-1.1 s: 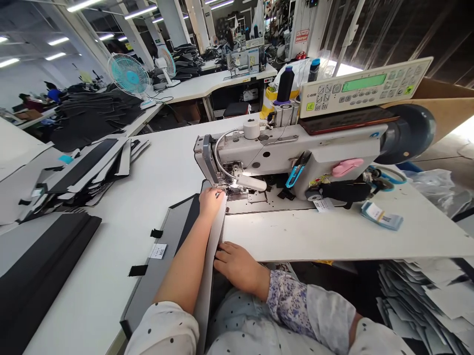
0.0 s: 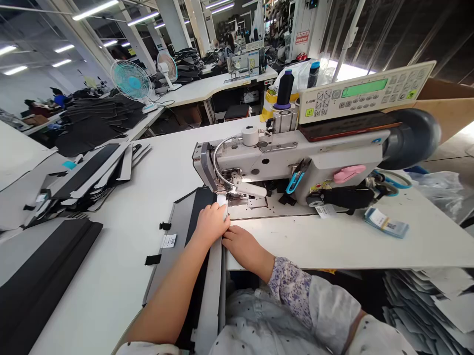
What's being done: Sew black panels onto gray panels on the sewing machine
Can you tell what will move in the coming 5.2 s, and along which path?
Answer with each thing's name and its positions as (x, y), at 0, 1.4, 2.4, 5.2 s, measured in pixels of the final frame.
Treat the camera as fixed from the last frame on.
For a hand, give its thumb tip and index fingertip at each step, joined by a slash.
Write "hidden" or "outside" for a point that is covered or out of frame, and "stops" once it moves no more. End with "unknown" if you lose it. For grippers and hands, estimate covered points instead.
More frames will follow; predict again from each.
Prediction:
gray and black panel with tabs and label: (185, 251) (194, 204) (196, 178) hidden
left hand: (225, 217)/(225, 207) (219, 218)/(225, 209) (219, 209)/(225, 205) (168, 216)/(172, 212)
right hand: (227, 244)/(226, 248) (226, 249)/(222, 248) (230, 215)/(225, 212) unknown

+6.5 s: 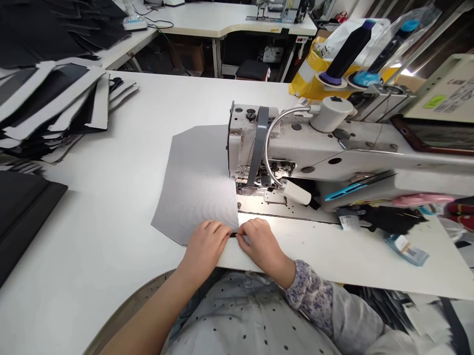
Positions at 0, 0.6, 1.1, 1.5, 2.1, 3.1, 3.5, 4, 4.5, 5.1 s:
gray fabric panel: (199, 182) (204, 153) (204, 148) (206, 144) (180, 166) (157, 228) (158, 226) (179, 234) (172, 234) (161, 241)
black fabric panel: hidden hidden hidden hidden hidden hidden hidden outside (6, 244) (158, 210)
left hand: (227, 235)/(230, 238) (229, 198)/(234, 198) (228, 190)/(234, 191) (229, 184)/(232, 189) (209, 204)/(207, 206) (230, 201)/(239, 192) (232, 201)/(240, 191) outside (39, 258)/(64, 227) (214, 212)/(229, 198)
right hand: (239, 233)/(241, 238) (241, 205)/(238, 197) (241, 199)/(238, 190) (241, 198)/(239, 189) (241, 199)/(242, 201) (237, 204)/(239, 208) (238, 203)/(242, 210) (235, 212)/(247, 220) (236, 210)/(246, 217) (241, 202)/(244, 208)

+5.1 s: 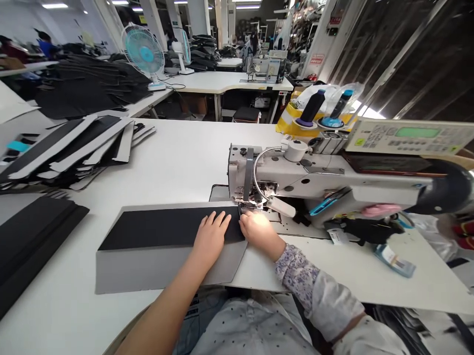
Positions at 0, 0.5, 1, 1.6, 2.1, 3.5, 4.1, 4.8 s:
gray fabric panel: (170, 256) (181, 260) (186, 259) (170, 253) (174, 247) (185, 211) (169, 261) (174, 244)
black fabric panel: (170, 228) (186, 229) (193, 231) (174, 227) (176, 220) (184, 191) (164, 234) (172, 222)
left hand: (218, 230)/(231, 217) (158, 219)/(157, 214) (115, 230)/(113, 232) (216, 233)/(219, 217) (229, 225)/(233, 212) (225, 217)/(226, 211) (233, 217)/(239, 210) (229, 221)/(240, 217)
right hand: (242, 220)/(245, 226) (211, 285)/(205, 278) (211, 283)/(203, 279) (213, 276)/(213, 272) (243, 218)/(239, 217) (242, 212)/(243, 211) (238, 219)/(237, 217) (242, 226)/(235, 223)

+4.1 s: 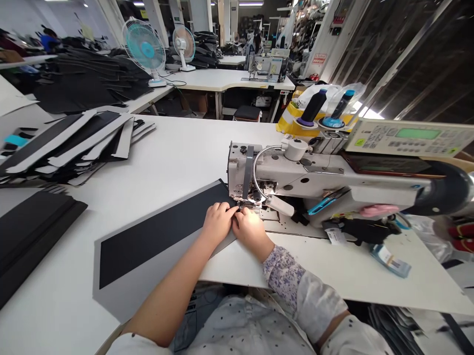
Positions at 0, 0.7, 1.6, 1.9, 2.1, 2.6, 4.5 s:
gray fabric panel: (167, 258) (172, 241) (177, 226) (175, 232) (187, 261) (201, 262) (204, 244)
black fabric panel: (163, 232) (170, 220) (174, 207) (172, 212) (167, 248) (180, 250) (188, 231)
left hand: (232, 216)/(238, 209) (228, 220)/(239, 216) (224, 204)/(233, 204) (224, 205)/(227, 201) (225, 218)/(235, 209) (230, 212)/(233, 206) (232, 208)/(233, 207)

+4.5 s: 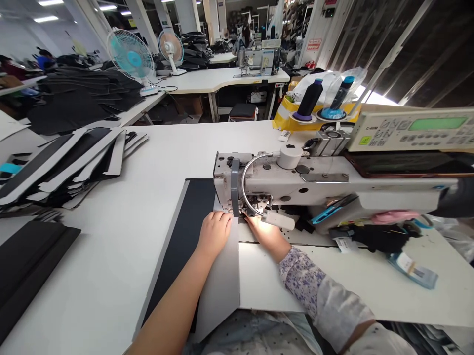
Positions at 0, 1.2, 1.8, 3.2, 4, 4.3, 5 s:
gray fabric panel: (201, 264) (206, 247) (207, 244) (203, 253) (199, 233) (201, 226) (208, 232)
black fabric panel: (184, 251) (190, 233) (191, 231) (187, 231) (186, 223) (188, 219) (190, 224)
small white label: hidden (344, 244) (346, 239) (233, 220) hidden hidden hidden
left hand: (229, 221)/(231, 218) (231, 235)/(232, 221) (231, 235)/(231, 221) (228, 216)/(226, 217) (227, 213)/(228, 215) (227, 214)/(228, 215) (260, 247)/(259, 236)
right hand: (248, 217)/(245, 210) (345, 243)/(344, 241) (355, 245)/(345, 244) (234, 238)/(232, 232) (295, 231)/(287, 224) (285, 226)/(277, 226) (272, 231)/(267, 227)

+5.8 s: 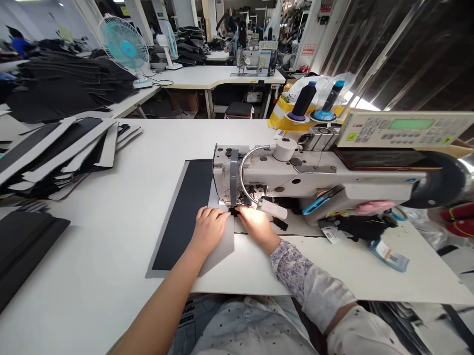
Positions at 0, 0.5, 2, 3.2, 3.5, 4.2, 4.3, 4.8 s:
gray fabric panel: (196, 219) (198, 217) (202, 190) (181, 215) (185, 220) (182, 211) (184, 208) (186, 195)
black fabric panel: (185, 210) (187, 208) (192, 185) (173, 224) (175, 223) (176, 217) (177, 214) (179, 198)
small black strap tab: (234, 211) (237, 209) hidden (209, 190) stops
left hand: (222, 219)/(230, 214) (222, 217)/(231, 213) (220, 209)/(223, 207) (228, 222)/(234, 217) (230, 245)/(236, 229) (223, 231)/(232, 229) (219, 225)/(230, 224) (218, 207)/(224, 207)

